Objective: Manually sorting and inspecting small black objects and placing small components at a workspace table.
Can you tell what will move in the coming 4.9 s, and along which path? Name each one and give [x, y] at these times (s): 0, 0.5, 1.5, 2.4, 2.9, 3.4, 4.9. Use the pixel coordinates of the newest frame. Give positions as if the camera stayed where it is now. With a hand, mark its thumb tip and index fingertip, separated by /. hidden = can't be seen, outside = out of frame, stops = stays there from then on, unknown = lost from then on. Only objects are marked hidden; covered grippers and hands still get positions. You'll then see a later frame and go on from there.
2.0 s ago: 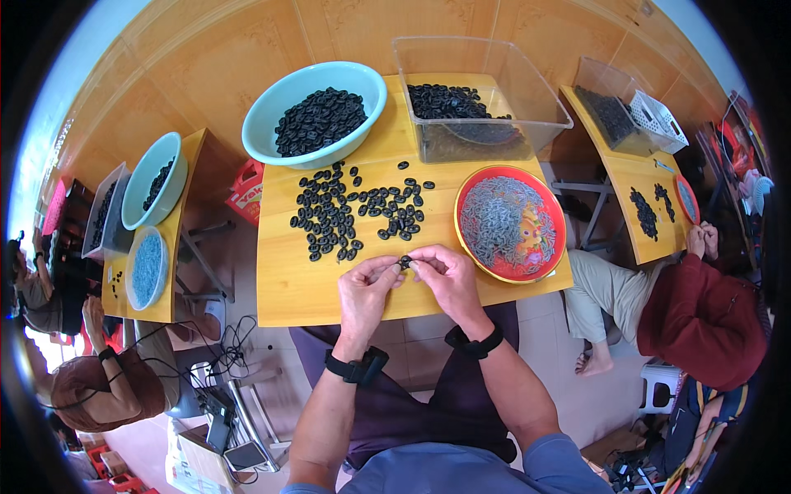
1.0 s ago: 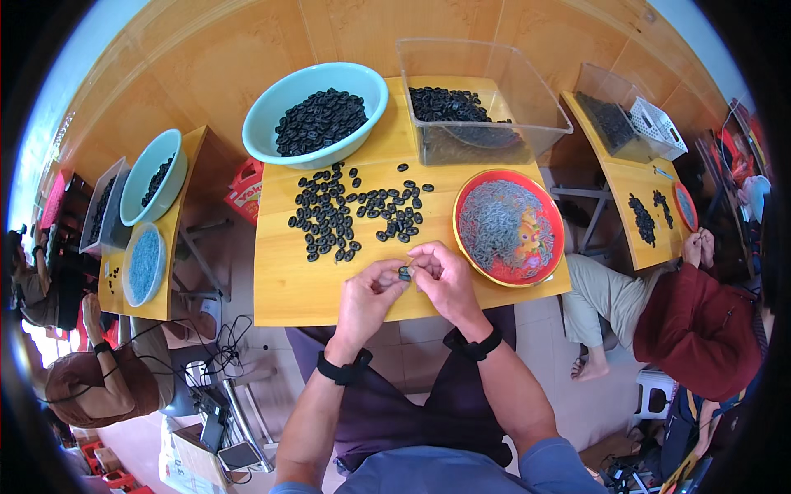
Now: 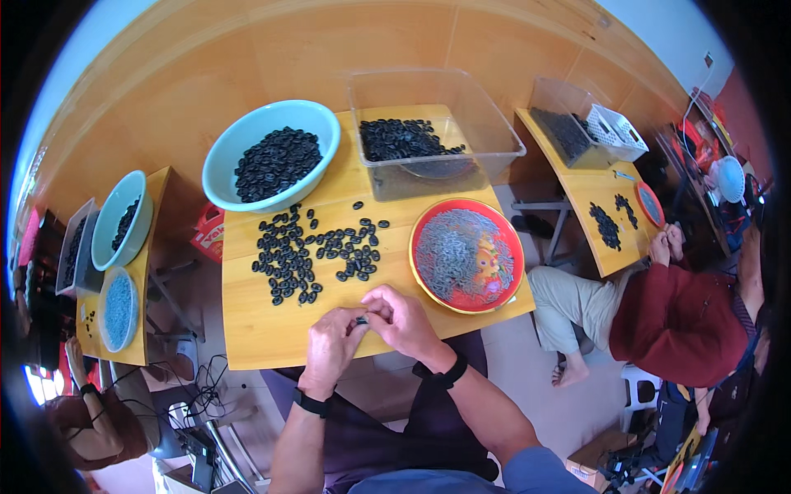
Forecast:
left hand: [365, 326]/[361, 313] [370, 321]/[365, 309] [369, 305]/[369, 300] [353, 306]/[351, 299] stops
right hand: [369, 314]/[369, 302] [374, 310]/[374, 301] [348, 232]/[345, 228] [362, 303]/[362, 296] [383, 315]/[384, 309] [464, 285]/[466, 286] [365, 301]/[363, 297]

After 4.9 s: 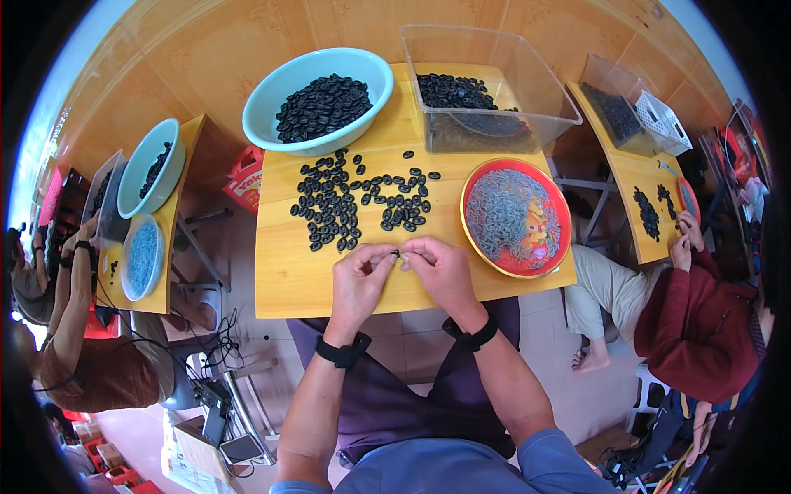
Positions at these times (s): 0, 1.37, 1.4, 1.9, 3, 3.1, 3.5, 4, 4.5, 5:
black oval plastic piece: [409, 227] [416, 244] [416, 245] [411, 242] [401, 248] [402, 248] [402, 249] [406, 256] [406, 265] [405, 266]
left hand: [393, 257]/[392, 251] [391, 252]/[390, 244] [392, 253]/[391, 244] [390, 253]/[389, 244] [393, 253]/[393, 245] [394, 253]/[393, 246] [395, 251]/[395, 247] [407, 269]/[404, 249] [414, 275]/[405, 258] [415, 275]/[405, 260]
right hand: [408, 254]/[405, 250] [423, 248]/[426, 240] [423, 249]/[427, 241] [414, 248]/[416, 248] [408, 248]/[405, 248] [408, 249]/[406, 249] [408, 249]/[405, 249] [413, 251]/[413, 250] [410, 256]/[413, 255] [410, 258]/[412, 258]

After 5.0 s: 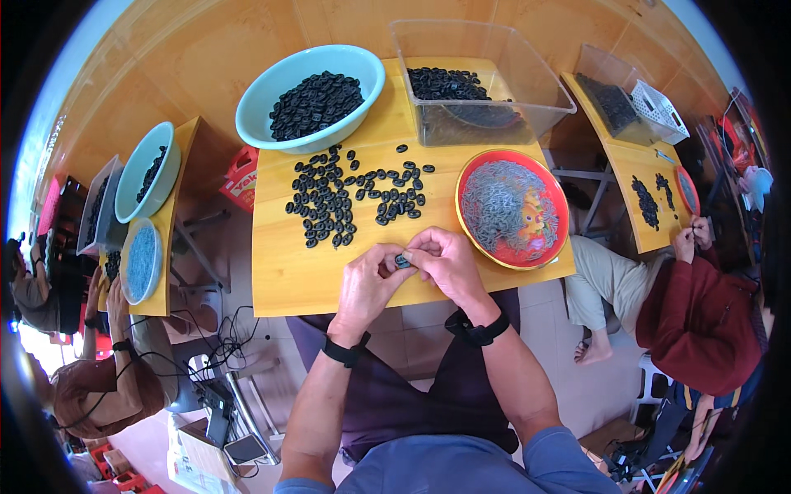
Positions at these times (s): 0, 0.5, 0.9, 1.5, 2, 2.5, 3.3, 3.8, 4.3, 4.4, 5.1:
black oval plastic piece: [400, 261] [399, 263] [396, 259] [431, 260] hidden hidden hidden hidden hidden hidden hidden
black oval plastic piece: [402, 261] [400, 263] [397, 259] [432, 260] hidden hidden hidden hidden hidden hidden hidden
left hand: [412, 269]/[401, 254] [410, 268]/[397, 259] [407, 263]/[394, 257] [411, 260]/[405, 244] [403, 253]/[404, 244] [397, 247]/[397, 240] [381, 244]/[378, 232] [384, 252]/[381, 245] stops
right hand: [406, 252]/[409, 252] [403, 256]/[407, 256] [403, 252]/[406, 253] [433, 253]/[431, 252] [403, 179]/[394, 171] [419, 215]/[417, 208] [400, 228]/[403, 227] [396, 250]/[393, 247] [482, 262]/[482, 257] [537, 238]/[536, 234] [526, 239]/[524, 235]

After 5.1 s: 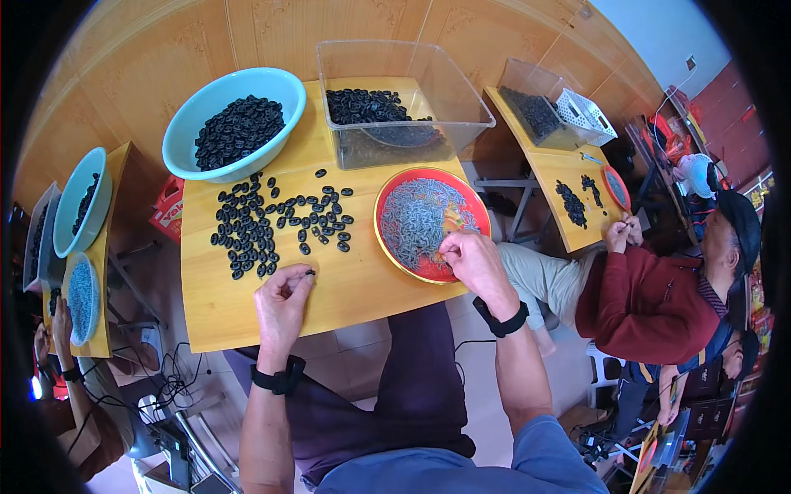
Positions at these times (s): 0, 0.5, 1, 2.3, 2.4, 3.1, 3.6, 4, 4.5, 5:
black oval plastic piece: [309, 272] [309, 272] [314, 271] [315, 272] [316, 273] [315, 271] [303, 267] [309, 265] [314, 270] [324, 275]
black oval plastic piece: [344, 247] [344, 247] [344, 247] [344, 247] [344, 247] [344, 247] [340, 248] [339, 258] [337, 266] [332, 275]
right hand: [450, 253]/[448, 249] [446, 256]/[445, 253] [332, 269]/[329, 265] [326, 271]/[325, 269] [326, 271]/[325, 269] [325, 273]/[326, 272] [347, 261]/[346, 245] [353, 267]/[352, 251] [342, 268]/[347, 261] [337, 276]/[340, 268]

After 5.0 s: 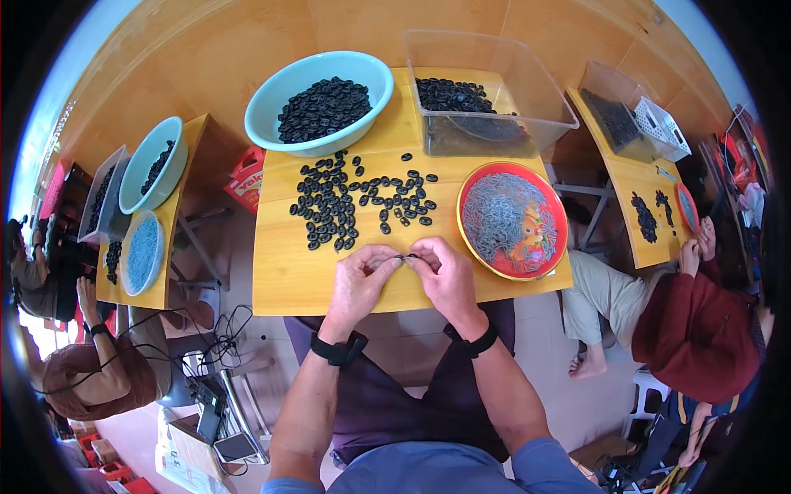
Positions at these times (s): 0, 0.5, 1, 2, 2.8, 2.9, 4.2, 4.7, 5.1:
left hand: [394, 261]/[395, 254] [395, 259]/[393, 253] [397, 260]/[396, 254] [399, 257]/[399, 253] [404, 267]/[400, 255] [404, 269]/[399, 254] [407, 272]/[400, 262] [412, 267]/[402, 261] [391, 255]/[400, 243]
right hand: [413, 260]/[417, 252] [420, 255]/[419, 242] [413, 261]/[408, 249] [417, 258]/[414, 249] [415, 255]/[414, 248] [414, 255]/[415, 247] [412, 262]/[413, 260] [412, 261]/[415, 260] [420, 226]/[416, 219]

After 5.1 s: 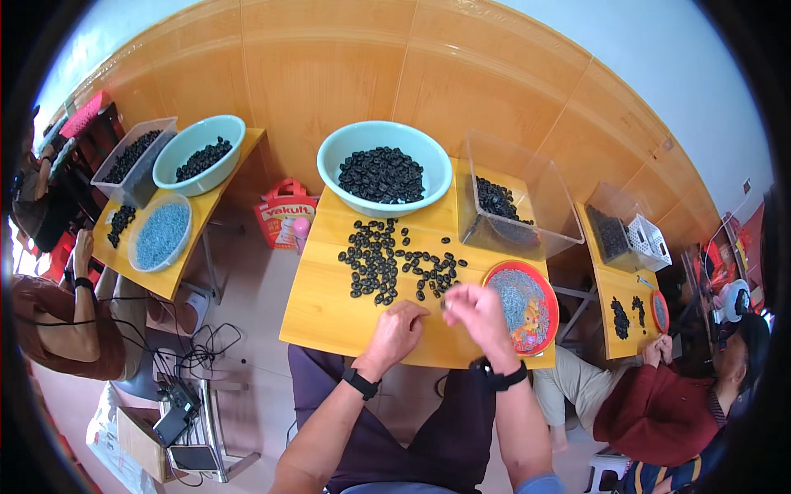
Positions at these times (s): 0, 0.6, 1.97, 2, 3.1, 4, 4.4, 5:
black oval plastic piece: [448, 296] [438, 295] [410, 303] [410, 304] [409, 305] [420, 311] stops
left hand: [415, 318]/[426, 310] [402, 314]/[413, 303] [399, 299]/[398, 296] [399, 298]/[397, 295] [403, 309]/[401, 305] [416, 314]/[415, 309] stops
right hand: [451, 299]/[448, 294] [445, 300]/[447, 295] [415, 315]/[414, 309] [414, 316]/[413, 310] [507, 334]/[510, 331] [493, 327]/[494, 326] [426, 321]/[430, 319] [426, 323]/[428, 319]

